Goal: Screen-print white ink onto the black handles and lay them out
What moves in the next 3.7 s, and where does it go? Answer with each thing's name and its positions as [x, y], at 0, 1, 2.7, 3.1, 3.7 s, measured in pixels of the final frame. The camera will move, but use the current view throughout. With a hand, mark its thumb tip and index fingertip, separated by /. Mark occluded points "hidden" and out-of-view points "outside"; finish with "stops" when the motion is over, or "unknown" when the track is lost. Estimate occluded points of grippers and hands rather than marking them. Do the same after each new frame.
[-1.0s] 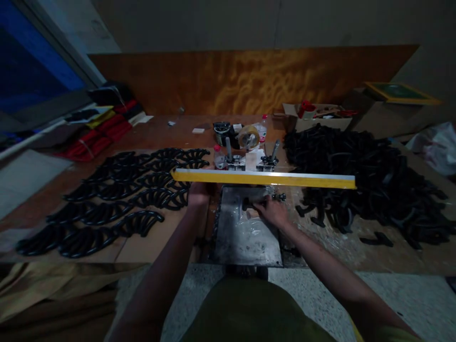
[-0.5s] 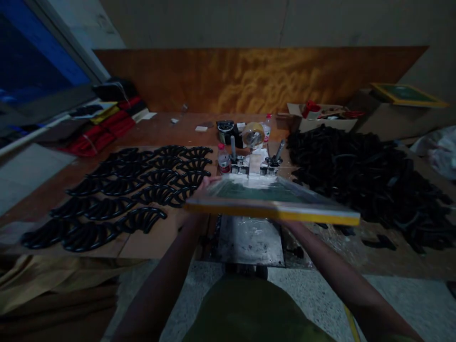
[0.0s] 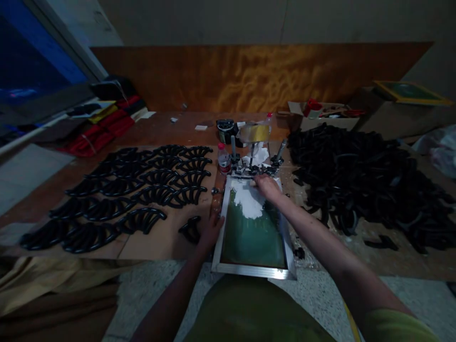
aluminium screen-printing frame with green mesh: [253, 226] [257, 223] [266, 186] [254, 227] [254, 226]
small wooden squeegee: [255, 181] [259, 168] [259, 168] [259, 168] [252, 203]
left hand: [224, 217]/[223, 210] [212, 201]/[219, 201] [208, 176]/[219, 177] [222, 220]/[221, 211] [223, 220]/[222, 212]
right hand: [257, 186]/[254, 183] [271, 171]/[270, 162] [263, 213]/[259, 207] [275, 184]/[273, 171] [260, 209]/[255, 210]

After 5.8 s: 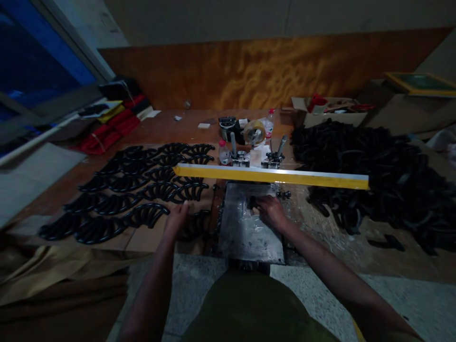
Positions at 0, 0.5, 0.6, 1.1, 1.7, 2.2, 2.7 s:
aluminium screen-printing frame with green mesh: [266, 176] [256, 218] [254, 223] [253, 223] [253, 223] [270, 180] [281, 171]
small wooden squeegee: [255, 159] [255, 159] [255, 159] [246, 202] [248, 190] [257, 158] [257, 158]
black curved handle: [254, 202] hidden hidden hidden hidden [257, 203] [223, 233]
left hand: [187, 203]/[189, 211] [213, 203]/[219, 202] [217, 211]/[219, 205] [222, 218]/[222, 211] [222, 216]/[221, 210] [211, 171]/[218, 169] [211, 223]/[222, 227]
right hand: [260, 208]/[256, 203] [289, 183]/[286, 176] [279, 181]/[277, 168] [259, 204]/[255, 205] [256, 196]/[249, 189] [280, 186]/[279, 182] [222, 231]/[221, 227]

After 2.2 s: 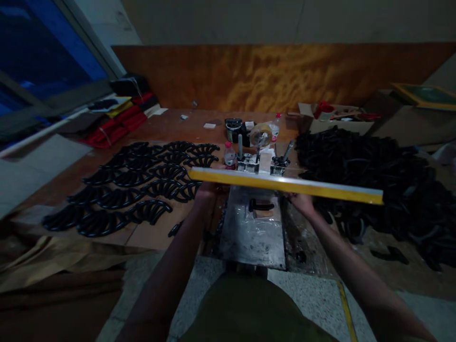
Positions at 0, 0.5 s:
aluminium screen-printing frame with green mesh: [276, 183] [288, 176]
black curved handle: [261, 206] [224, 233]
left hand: [219, 172]/[225, 170] [214, 223]/[225, 228]
right hand: [285, 191]/[284, 186] [225, 232]/[224, 228]

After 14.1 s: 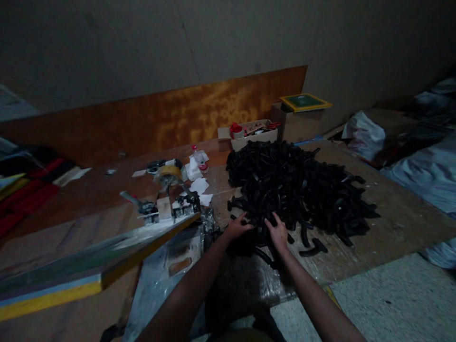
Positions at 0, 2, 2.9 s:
aluminium screen-printing frame with green mesh: [100, 258] hidden [162, 290]
small wooden squeegee: [165, 208] [165, 208] [160, 273]
right hand: [266, 219]/[273, 213] [190, 230]/[192, 221] [159, 278]/[155, 279]

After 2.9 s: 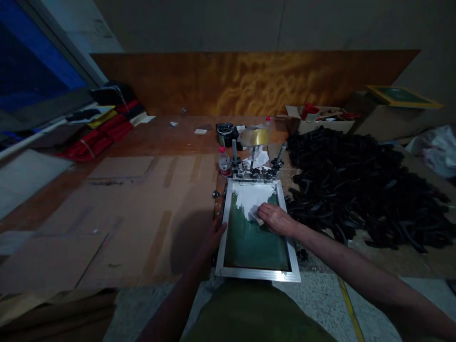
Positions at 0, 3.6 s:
small wooden squeegee: [256, 215] [260, 189]
right hand: [264, 218]/[258, 217] [262, 194]/[260, 191]

